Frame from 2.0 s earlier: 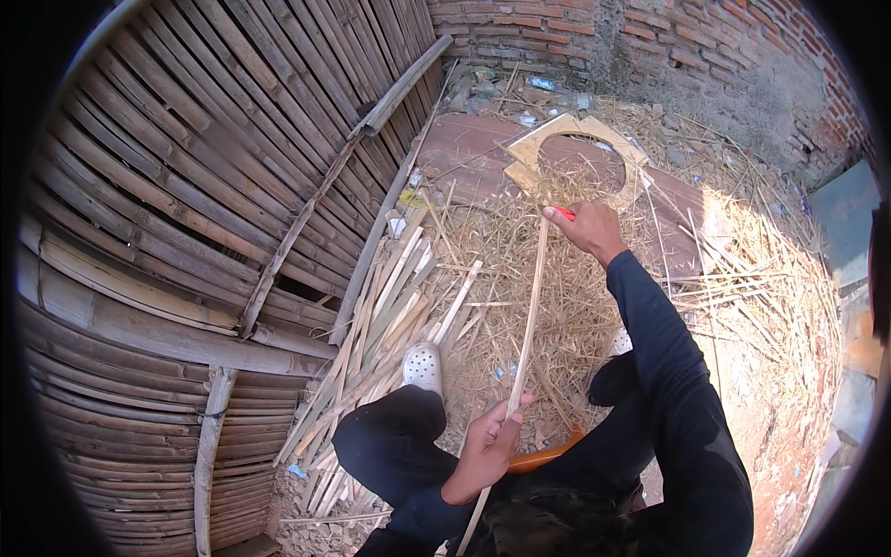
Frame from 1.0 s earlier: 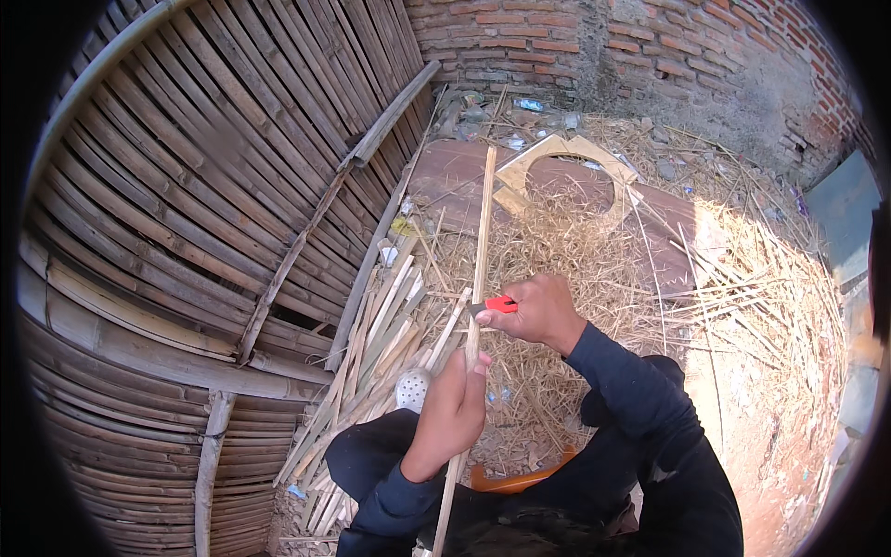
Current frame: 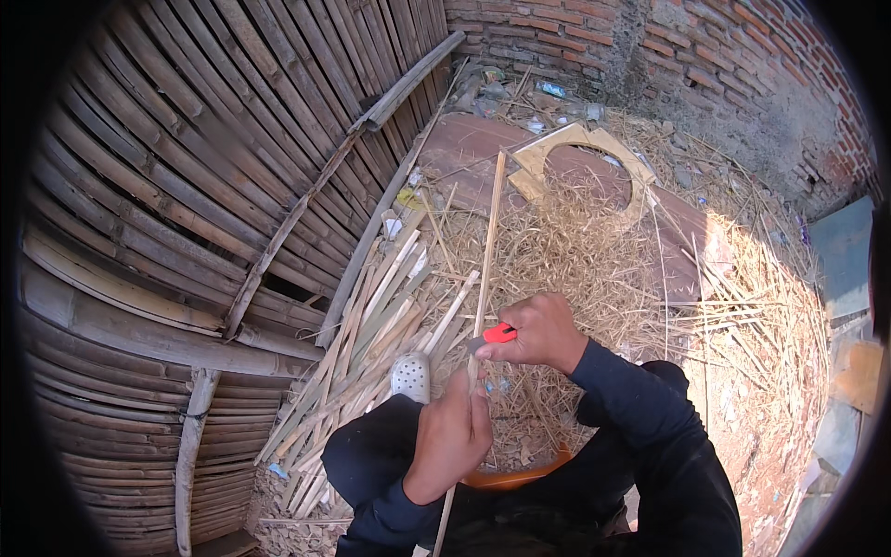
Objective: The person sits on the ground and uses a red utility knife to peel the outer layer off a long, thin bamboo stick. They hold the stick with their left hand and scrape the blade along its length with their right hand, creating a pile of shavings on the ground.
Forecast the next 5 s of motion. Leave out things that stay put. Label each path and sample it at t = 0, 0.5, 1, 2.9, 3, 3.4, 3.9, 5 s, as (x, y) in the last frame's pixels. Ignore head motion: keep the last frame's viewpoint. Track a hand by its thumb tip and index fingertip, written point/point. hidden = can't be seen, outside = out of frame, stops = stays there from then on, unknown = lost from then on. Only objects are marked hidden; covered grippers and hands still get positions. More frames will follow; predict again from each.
long thin bamboo stick: (476, 348) (482, 356) (477, 356) (496, 373) (497, 374) (589, 406) (478, 356) (475, 360)
red utility knife: (498, 334) (505, 332) (496, 352) (530, 292) (532, 280) (523, 315) (508, 364) (502, 336)
left hand: (480, 394)/(479, 379) (486, 401)/(484, 384) (483, 393)/(490, 380) (500, 421)/(503, 403) (502, 422)/(504, 404) (539, 458)/(545, 440) (482, 397)/(497, 380) (484, 405)/(479, 369)
right hand: (478, 354)/(516, 336) (484, 356)/(523, 339) (479, 354)/(514, 341) (512, 303)/(551, 285) (515, 290)/(554, 277) (626, 181)/(635, 215) (492, 382)/(531, 353) (483, 365)/(528, 331)

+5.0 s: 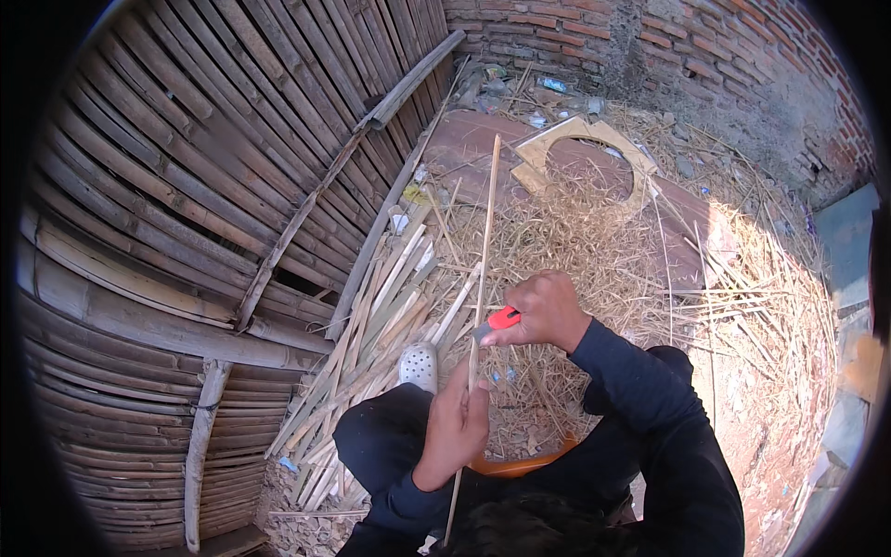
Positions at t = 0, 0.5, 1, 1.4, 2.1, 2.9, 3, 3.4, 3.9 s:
long thin bamboo stick: (476, 341) (507, 354) (518, 354) (471, 350) (481, 347) (469, 357) (467, 355) (489, 363) (468, 353)
red utility knife: (503, 319) (549, 238) (560, 219) (542, 264) (501, 354) (491, 323) (487, 349) (523, 263) (496, 314)
left hand: (484, 385)/(480, 350) (502, 406)/(506, 378) (513, 425)/(519, 395) (473, 388)/(496, 377) (484, 380)/(498, 387) (478, 391)/(490, 394) (470, 385)/(486, 390) (481, 391)/(501, 401) (469, 385)/(487, 393)
right hand: (484, 347)/(528, 313) (517, 256)/(550, 260) (542, 217)/(570, 228) (581, 212)/(606, 244) (485, 366)/(523, 345) (479, 330)/(517, 321) (471, 358)/(508, 340) (495, 279)/(530, 285) (478, 336)/(511, 313)

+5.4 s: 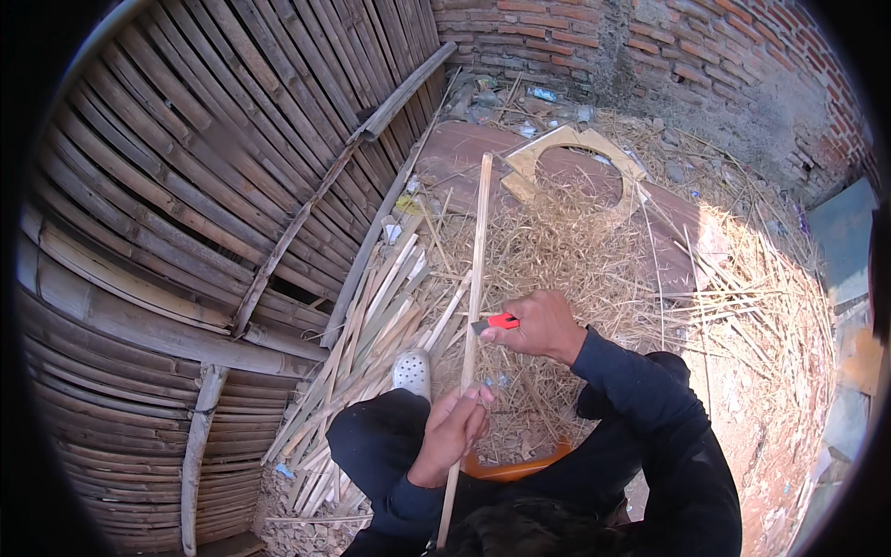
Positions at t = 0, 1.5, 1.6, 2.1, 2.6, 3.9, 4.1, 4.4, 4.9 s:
long thin bamboo stick: (469, 351) (499, 355) (490, 352) (480, 349) (471, 355) (500, 373) (526, 379) (489, 371) (504, 355)
red utility knife: (501, 322) hidden (574, 239) (504, 337) (492, 345) (536, 237) (574, 200) (599, 184) (570, 224)
left hand: (470, 386)/(489, 398) (496, 410)/(515, 420) (484, 401)/(506, 407) (480, 394)/(497, 397) (484, 430)/(488, 402) (506, 456)/(507, 436) (531, 474)/(531, 464) (485, 425)/(506, 424) (507, 368)/(519, 391)
right hand: (481, 348)/(518, 331) (588, 195)/(606, 231) (551, 238)/(577, 261) (486, 365)/(526, 342) (475, 369)/(515, 342) (512, 251)/(543, 251) (561, 192)/(581, 219) (589, 189)/(597, 228) (542, 215)/(550, 231)

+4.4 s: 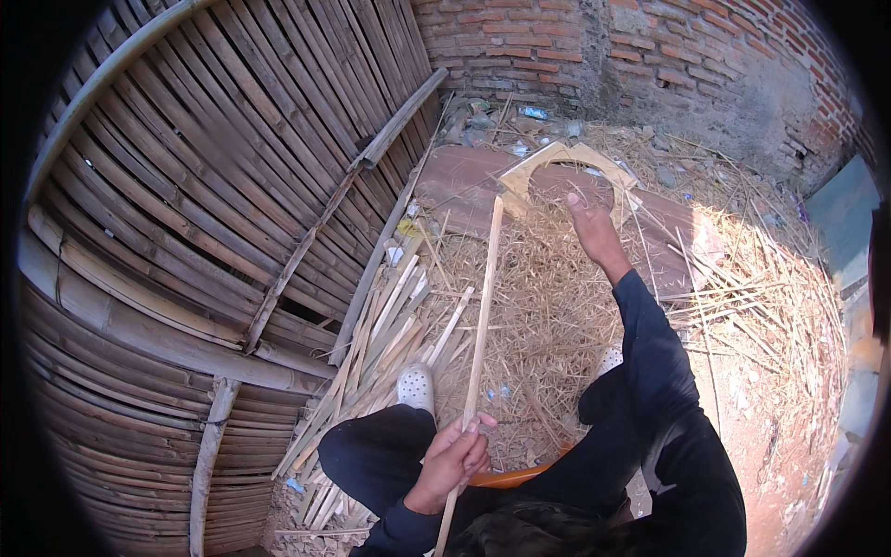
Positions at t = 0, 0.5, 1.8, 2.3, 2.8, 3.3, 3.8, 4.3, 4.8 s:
long thin bamboo stick: (476, 372) (489, 356) (475, 332) (469, 338) (493, 345) (448, 339) (457, 332) (459, 335) (452, 337)
red utility knife: (576, 194) (547, 233) (506, 269) (495, 279) (534, 227) (519, 259) (483, 321) (490, 291) (478, 309)
left hand: (474, 423)/(495, 422) (491, 367)/(505, 389) (481, 346)/(482, 353) (483, 353)/(484, 359) (497, 375)/(501, 383) (461, 354)/(466, 359) (466, 351)/(469, 351) (470, 361)/(471, 363) (463, 362)/(468, 364)
right hand: (567, 199)/(579, 236) (520, 226)/(529, 240) (479, 287)/(512, 285) (479, 288)/(514, 280) (519, 229)/(540, 235) (503, 265)/(534, 274) (463, 334)/(503, 316) (476, 300)/(506, 295) (458, 324)/(496, 313)

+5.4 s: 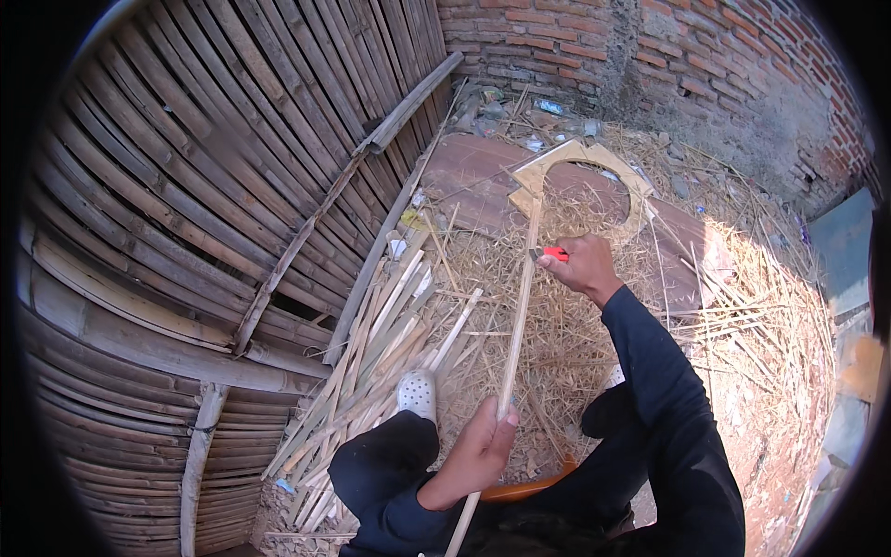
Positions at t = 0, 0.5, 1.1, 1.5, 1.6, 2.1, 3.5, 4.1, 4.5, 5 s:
long thin bamboo stick: (511, 369) (503, 378) (486, 371) (491, 380) (481, 375) (477, 371) (477, 372) (471, 378) (508, 391) (478, 381)
red utility knife: (554, 253) (540, 278) (521, 311) (523, 300) (506, 340) (498, 355) (501, 376) (498, 352) (548, 253) (509, 333)
left hand: (516, 417)/(514, 422) (509, 432)/(508, 437) (496, 402)/(500, 402) (503, 411)/(502, 411) (502, 410)/(497, 409) (513, 422)/(491, 412) (503, 428)/(488, 423) (499, 422)/(480, 413) (524, 447)/(505, 439) (499, 427)/(487, 423)
right hand: (535, 260)/(561, 259) (598, 207)/(616, 242) (492, 342)/(531, 329) (496, 330)/(528, 319) (489, 355)/(521, 338) (480, 362)/(514, 348) (489, 393)/(524, 366) (481, 375)/(515, 348) (522, 265)/(551, 278) (485, 357)/(524, 347)

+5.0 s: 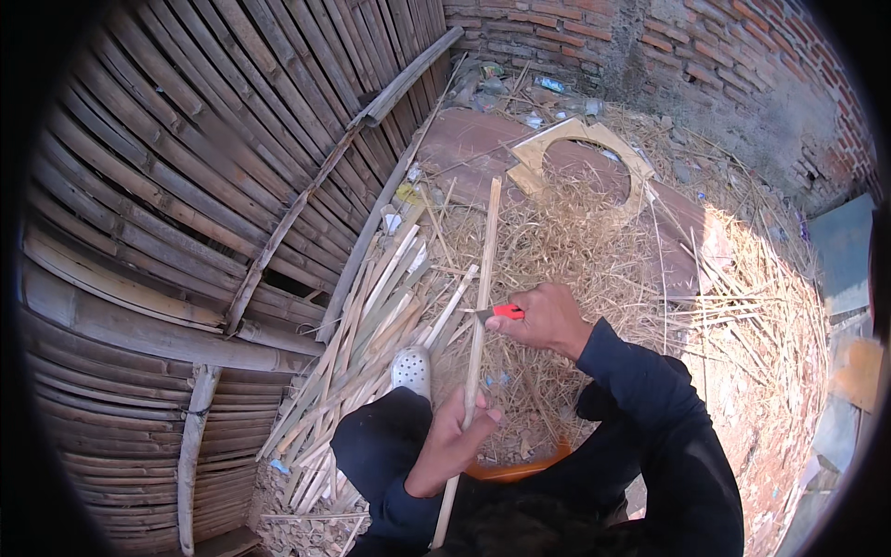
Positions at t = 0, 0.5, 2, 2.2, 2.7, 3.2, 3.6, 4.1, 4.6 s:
long thin bamboo stick: (475, 362) (470, 363) (461, 370) (457, 368) (468, 376) (470, 368) (472, 371) (491, 378) (582, 405)
red utility knife: (507, 312) (490, 363) (488, 345) (484, 338) (493, 282) (492, 331) (492, 342) (525, 257) (605, 179)
left hand: (496, 410)/(483, 406) (494, 411)/(481, 404) (496, 412)/(468, 395) (495, 409)/(465, 393) (499, 417)/(476, 405) (500, 415)/(478, 402) (503, 425)/(477, 411) (517, 439)/(493, 421) (544, 458)/(528, 444)
right hand: (483, 337)/(522, 326) (475, 381)/(508, 353) (469, 370)/(503, 343) (466, 364)/(503, 338) (464, 327)/(501, 314) (475, 345)/(514, 330) (475, 355)/(511, 338) (504, 272)/(534, 269) (588, 186)/(603, 213)

